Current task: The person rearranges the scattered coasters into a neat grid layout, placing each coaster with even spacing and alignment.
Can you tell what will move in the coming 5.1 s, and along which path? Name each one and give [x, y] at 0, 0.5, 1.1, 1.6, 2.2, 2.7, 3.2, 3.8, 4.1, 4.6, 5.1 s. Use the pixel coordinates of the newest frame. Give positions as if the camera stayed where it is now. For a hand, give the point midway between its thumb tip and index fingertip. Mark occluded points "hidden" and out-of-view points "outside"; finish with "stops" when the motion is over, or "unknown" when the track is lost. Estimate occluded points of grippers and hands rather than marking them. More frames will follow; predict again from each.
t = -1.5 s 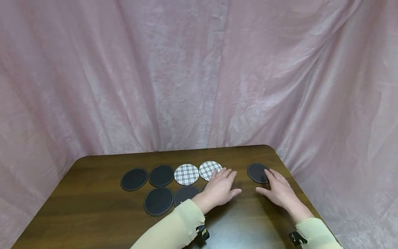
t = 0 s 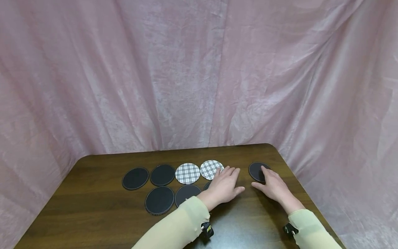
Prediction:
dark round coaster: [260, 172] [260, 172] [260, 172] [258, 173] [255, 180] [256, 181] [254, 184] [257, 186] [257, 186] [259, 188] [255, 184]
right hand: [255, 174] [256, 173] [259, 171] [257, 173] [256, 181] [259, 180] [256, 177] [260, 174] [261, 177] [263, 180] [261, 177]

